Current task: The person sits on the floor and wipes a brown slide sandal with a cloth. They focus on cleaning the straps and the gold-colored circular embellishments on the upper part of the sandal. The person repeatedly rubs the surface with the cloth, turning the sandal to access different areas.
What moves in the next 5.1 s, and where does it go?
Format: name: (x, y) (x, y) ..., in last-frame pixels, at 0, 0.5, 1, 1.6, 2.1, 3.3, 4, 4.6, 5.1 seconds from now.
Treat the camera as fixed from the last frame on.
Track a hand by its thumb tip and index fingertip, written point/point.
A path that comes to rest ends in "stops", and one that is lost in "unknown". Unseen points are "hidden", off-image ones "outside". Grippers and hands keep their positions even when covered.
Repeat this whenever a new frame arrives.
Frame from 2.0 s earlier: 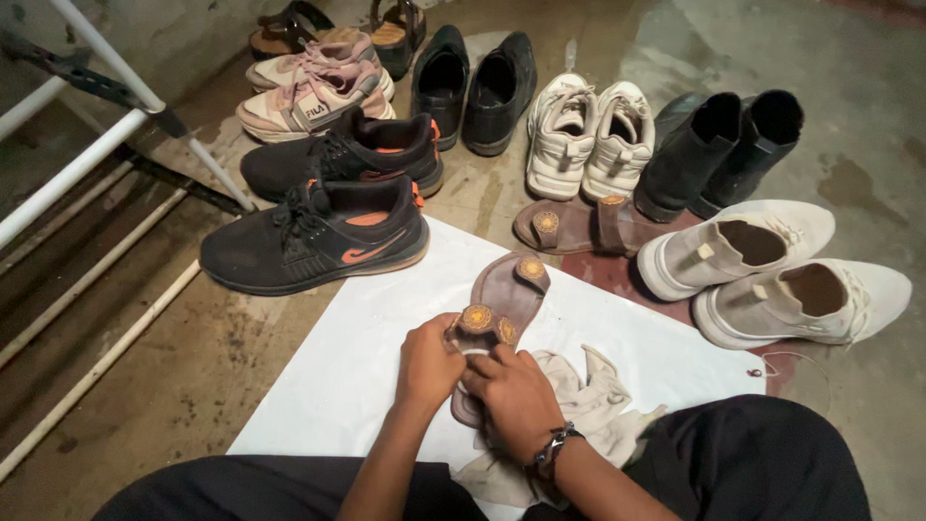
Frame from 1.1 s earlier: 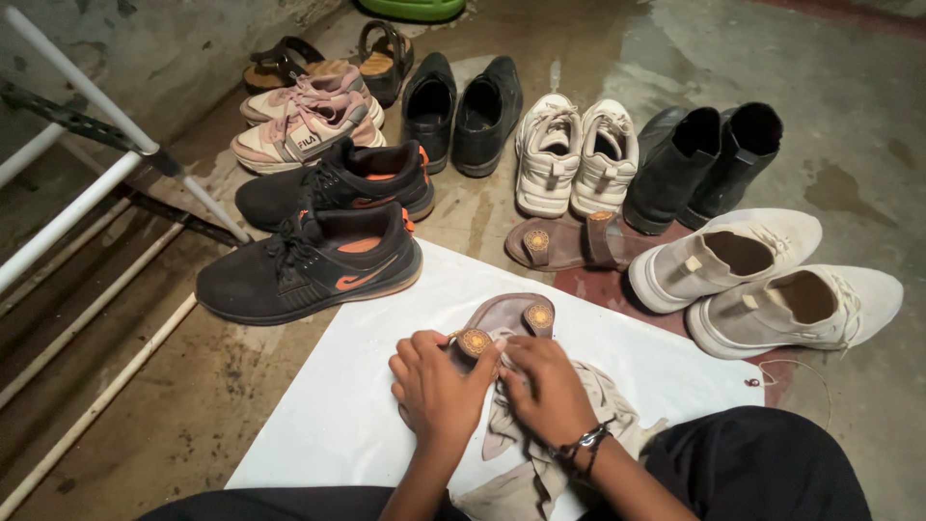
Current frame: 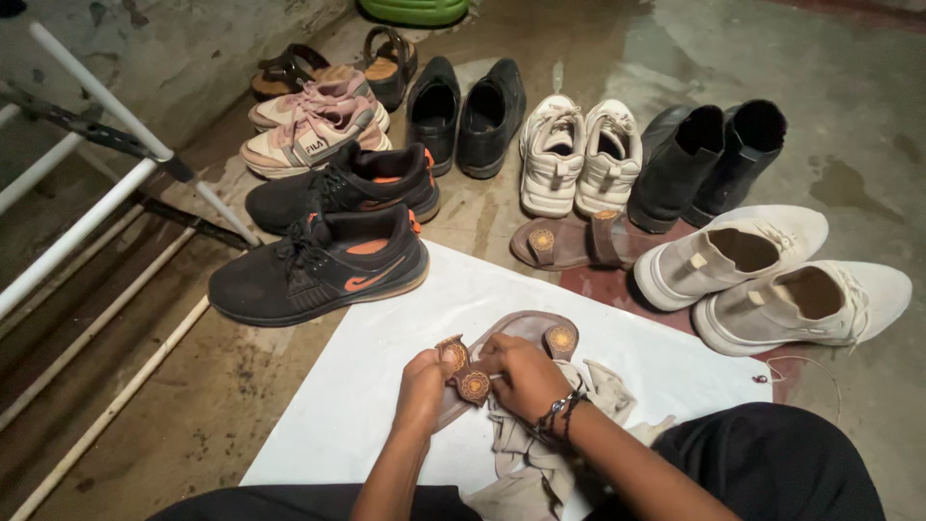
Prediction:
beige cleaning cloth: (557, 441) (554, 443) (556, 440) (549, 444) (559, 442) (596, 435) (593, 431) (582, 443) (591, 419)
left hand: (450, 353)/(460, 365) (449, 353)/(459, 363) (451, 351)/(460, 358) (452, 351)/(461, 356) (469, 344)/(473, 344) (468, 374)/(464, 341) (459, 380)/(466, 340) (478, 375)/(463, 344) (478, 375)/(470, 351)
right hand: (499, 381)/(472, 367) (487, 376)/(473, 362) (489, 365)/(479, 352) (531, 367)/(518, 354) (516, 383)/(508, 361) (527, 391)/(509, 373) (497, 354)/(493, 339) (544, 365)/(530, 343) (489, 346)/(481, 330)

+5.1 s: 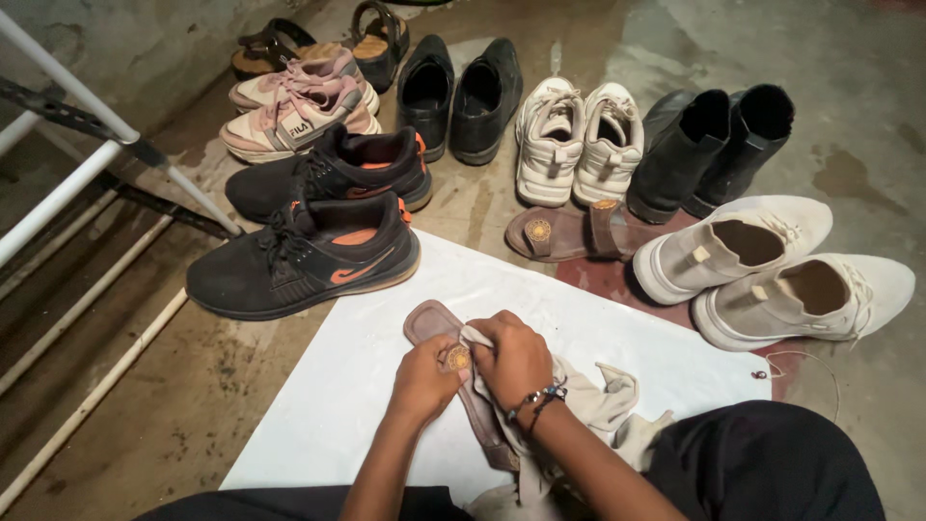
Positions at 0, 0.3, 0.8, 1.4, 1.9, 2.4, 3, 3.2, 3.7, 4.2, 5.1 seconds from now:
brown slide sandal with gold medallions: (467, 382) (467, 381) (467, 381) (476, 382) (493, 358) stops
beige cleaning cloth: (582, 420) (582, 418) (580, 417) (566, 420) (579, 388) (605, 392) (604, 400) (602, 399) (604, 396) (599, 395) (581, 399)
left hand: (467, 373)/(459, 349) (467, 371)/(459, 347) (467, 372)/(459, 346) (458, 343)/(467, 347) (514, 380)/(464, 355) (468, 348)/(453, 310) (460, 340)/(458, 328) (464, 341)/(469, 329) (487, 368)/(492, 351) stops
right hand: (478, 345)/(470, 327) (478, 357)/(468, 335) (478, 349)/(472, 333) (540, 315)/(539, 292) (550, 329)/(553, 311) (521, 342)/(521, 318) (502, 351)/(497, 331) (504, 348)/(500, 330) (492, 369)/(484, 345) (492, 347)/(495, 331) (495, 342)/(495, 325)

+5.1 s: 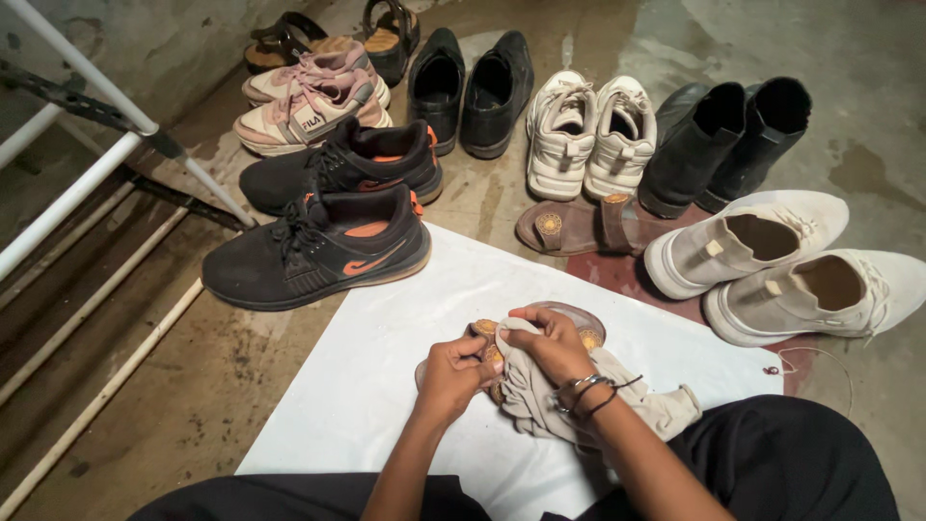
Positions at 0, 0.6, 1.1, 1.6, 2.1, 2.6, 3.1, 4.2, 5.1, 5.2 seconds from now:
beige cleaning cloth: (590, 391) (600, 390) (578, 400) (601, 397) (614, 403) (612, 403) (613, 403) (608, 400) stops
left hand: (500, 365)/(498, 344) (502, 362)/(502, 344) (473, 328)/(476, 326) (486, 340)/(492, 337) (468, 330)/(481, 338) (467, 331)/(477, 337) (465, 329)/(476, 336) (470, 332)/(479, 336) (486, 338)/(490, 335) (478, 333)/(485, 331)
right hand: (505, 334)/(506, 317) (516, 336)/(506, 322) (527, 343)/(522, 327) (506, 354)/(509, 335) (490, 381)/(485, 363) (491, 395)/(479, 376) (495, 392)/(485, 371) (490, 347)/(498, 336) (507, 348)/(516, 335) (509, 347)/(519, 335)

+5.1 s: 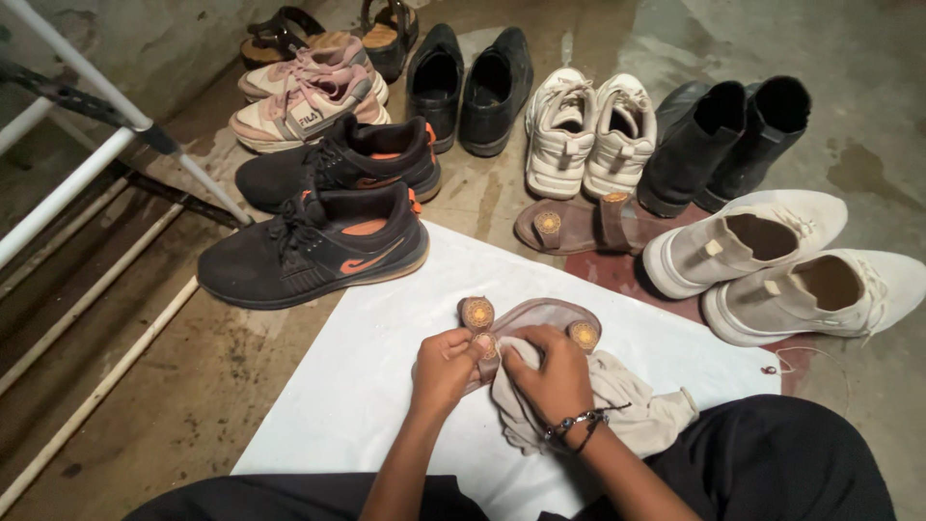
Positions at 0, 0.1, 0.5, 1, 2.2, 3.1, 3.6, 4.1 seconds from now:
brown slide sandal with gold medallions: (503, 336) (505, 334) (511, 345) (509, 347) (495, 363) (495, 363) (492, 367) (456, 393)
beige cleaning cloth: (605, 399) (605, 401) (632, 372) (615, 412) (609, 395) (615, 402) (600, 402) (592, 383)
left hand: (486, 339)/(489, 336) (478, 334)/(485, 332) (462, 315)/(463, 310) (507, 336)/(467, 324) (500, 378)/(505, 337) (496, 386)/(505, 337) (502, 349)/(504, 342) (479, 335)/(463, 349)
right hand: (507, 349)/(515, 336) (509, 348)/(519, 336) (645, 283)/(650, 269) (564, 352)/(565, 344) (514, 330)/(515, 314) (507, 379)/(500, 359) (524, 333)/(525, 322) (581, 315)/(588, 295)

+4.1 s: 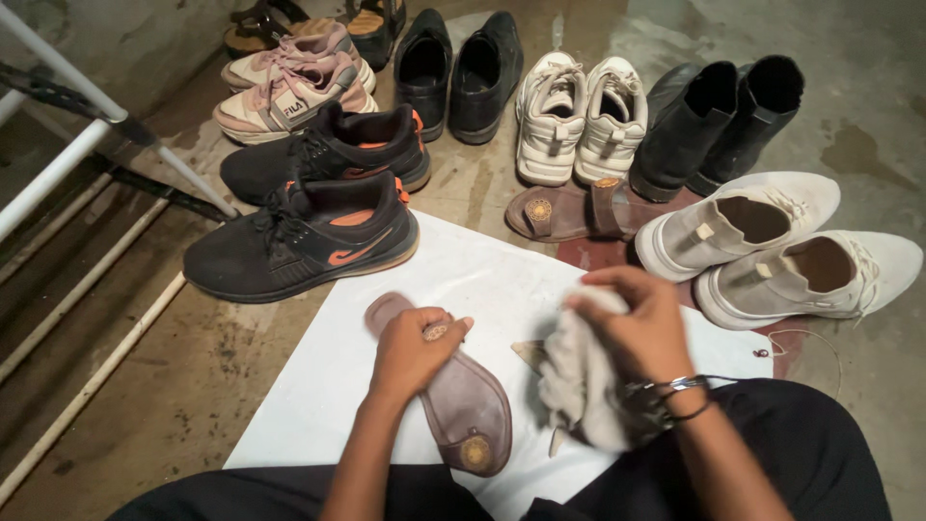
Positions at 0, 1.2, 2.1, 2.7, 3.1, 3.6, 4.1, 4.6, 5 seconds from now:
brown slide sandal with gold medallions: (449, 382) (466, 372) (464, 374) (470, 343) (496, 362) (495, 360) (490, 350) stops
beige cleaning cloth: (586, 370) (611, 392) (609, 397) (594, 381) (599, 397) (595, 375) (611, 382) (606, 379) (604, 373)
left hand: (472, 323)/(455, 337) (465, 397)/(453, 321) (464, 379)/(452, 325) (474, 308)/(459, 322) (458, 327)/(449, 295) (500, 359)/(470, 332) (474, 350)/(447, 328) stops
right hand: (574, 302)/(582, 281) (486, 371)/(489, 357) (485, 382)/(485, 371) (579, 304)/(592, 288) (596, 338)/(607, 323) (597, 302)/(608, 281) (518, 354)/(516, 337) (513, 360)/(503, 343) (510, 320)/(504, 306)

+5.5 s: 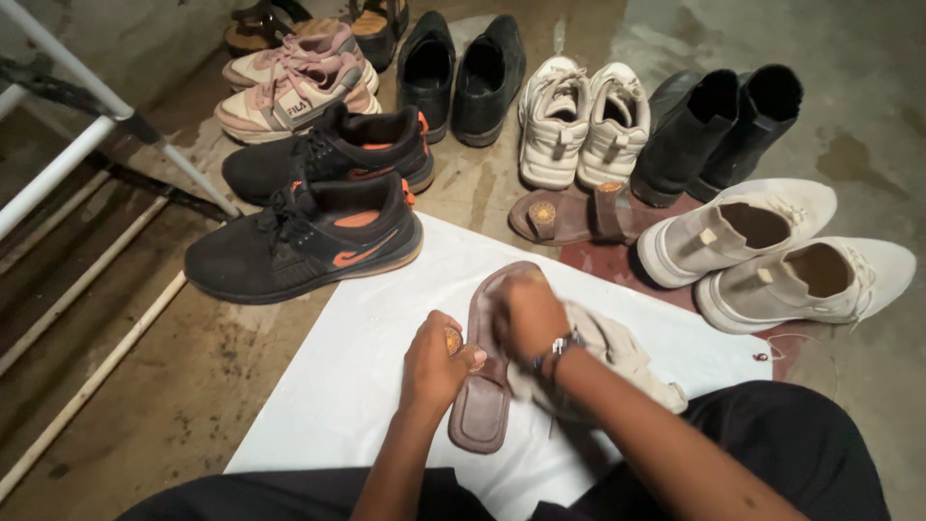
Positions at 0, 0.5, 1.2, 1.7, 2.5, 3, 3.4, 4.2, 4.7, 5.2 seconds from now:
brown slide sandal with gold medallions: (489, 356) (491, 360) (475, 317) (476, 315) (478, 322) (482, 323) (495, 334) (489, 344) (477, 347) (478, 349)
beige cleaning cloth: (600, 365) (577, 369) (601, 377) (596, 379) (607, 385) (607, 387) (583, 395) (602, 386) (593, 376) (591, 377)
left hand: (481, 354)/(453, 331) (482, 349)/(454, 332) (461, 334)/(458, 297) (458, 333)/(459, 304) (452, 336)/(458, 305) (446, 342)/(466, 307) (467, 351)/(503, 314) (471, 336)/(426, 321) (437, 367)/(427, 335) (451, 354)/(428, 335)
right hand: (502, 311)/(492, 300) (498, 306)/(507, 293) (498, 368)/(486, 354) (484, 367)/(470, 358) (516, 405)/(495, 391) (512, 409)/(495, 392) (537, 329)/(542, 312) (503, 365)/(497, 344) (488, 346)/(486, 331) (480, 340)/(481, 325)

